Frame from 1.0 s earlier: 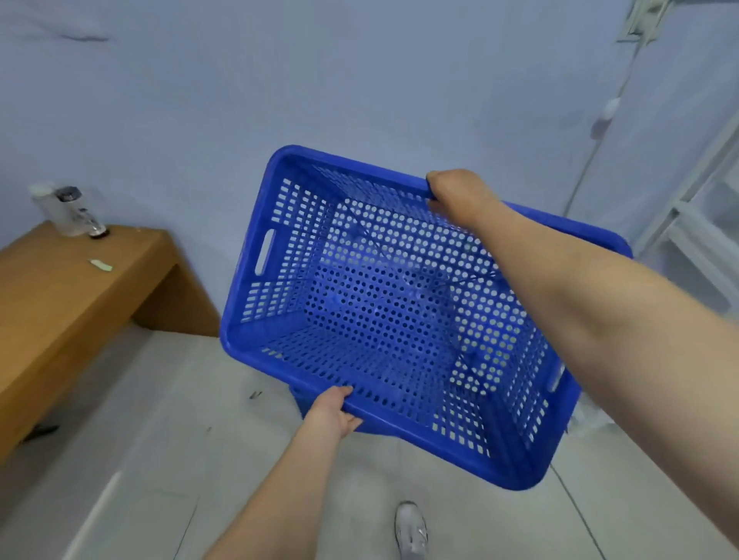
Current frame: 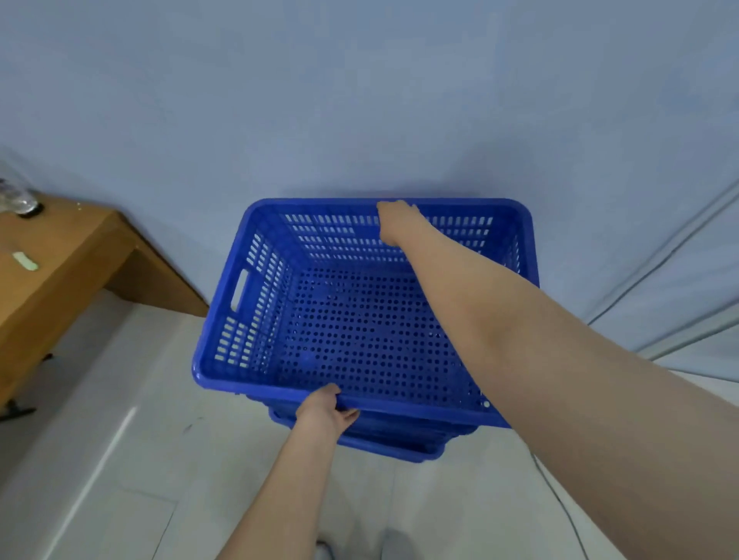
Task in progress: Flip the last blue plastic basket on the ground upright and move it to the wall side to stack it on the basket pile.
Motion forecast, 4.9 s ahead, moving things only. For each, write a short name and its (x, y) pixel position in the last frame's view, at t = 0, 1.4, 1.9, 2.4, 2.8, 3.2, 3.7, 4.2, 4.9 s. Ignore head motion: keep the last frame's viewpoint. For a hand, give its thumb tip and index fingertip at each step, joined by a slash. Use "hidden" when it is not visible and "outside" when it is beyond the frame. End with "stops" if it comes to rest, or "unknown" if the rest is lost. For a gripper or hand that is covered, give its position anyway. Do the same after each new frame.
blue perforated plastic basket: (367, 312) (365, 309) (368, 306) (366, 305) (346, 324) (352, 332) (346, 325) (346, 323) (360, 331)
dark blue perforated plastic basket: (381, 428) (381, 428) (381, 428) (381, 428) (381, 428) (381, 428) (381, 428) (381, 428) (346, 423)
left hand: (344, 388)/(339, 391) (248, 291)/(224, 271) (235, 268)/(231, 269) (236, 267)/(231, 265) (212, 299)/(210, 294) (196, 351)/(197, 336) (186, 330)/(191, 318) (194, 322)/(197, 321) (251, 377)/(260, 375)
right hand: (394, 233)/(384, 212) (504, 308)/(544, 289) (525, 310)/(532, 303) (516, 305)/(534, 298) (518, 346)/(529, 353) (520, 380)/(528, 380) (517, 359)/(528, 363) (516, 353)/(521, 361) (466, 419)/(463, 414)

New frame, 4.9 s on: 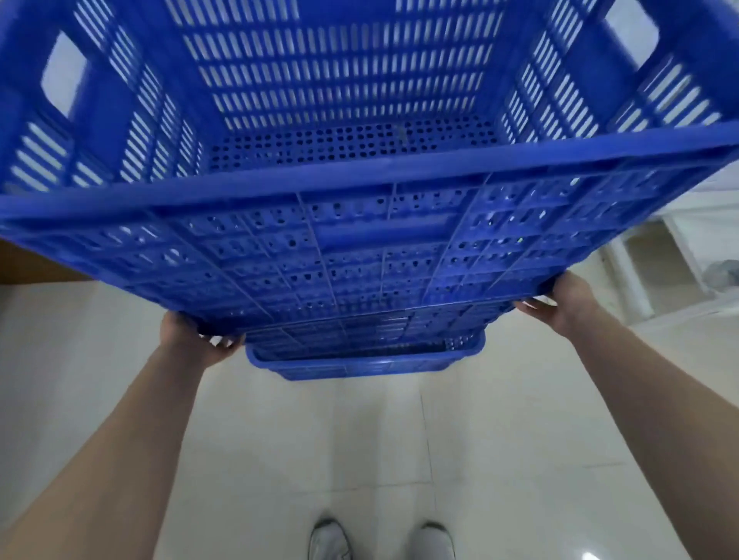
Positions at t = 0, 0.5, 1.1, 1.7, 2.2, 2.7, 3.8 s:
blue perforated plastic basket: (364, 173) (348, 189) (372, 180) (373, 192) (363, 164) (363, 194) (370, 170)
dark blue perforated plastic basket: (367, 334) (364, 334) (368, 335) (369, 354) (367, 358) (361, 364) (368, 314)
blue perforated plastic basket: (365, 367) (365, 367) (365, 367) (365, 367) (365, 367) (367, 373) (370, 340)
left hand: (199, 300)/(215, 299) (200, 289)/(225, 294) (196, 287)/(212, 294) (198, 311)/(208, 311) (225, 362)/(235, 357) (314, 355)/(280, 324) (346, 364)/(327, 342)
right hand: (545, 272)/(533, 270) (541, 269)/(529, 262) (539, 273)/(530, 267) (545, 297)/(535, 289) (523, 346)/(516, 353) (402, 352)/(434, 315) (398, 363)/(410, 339)

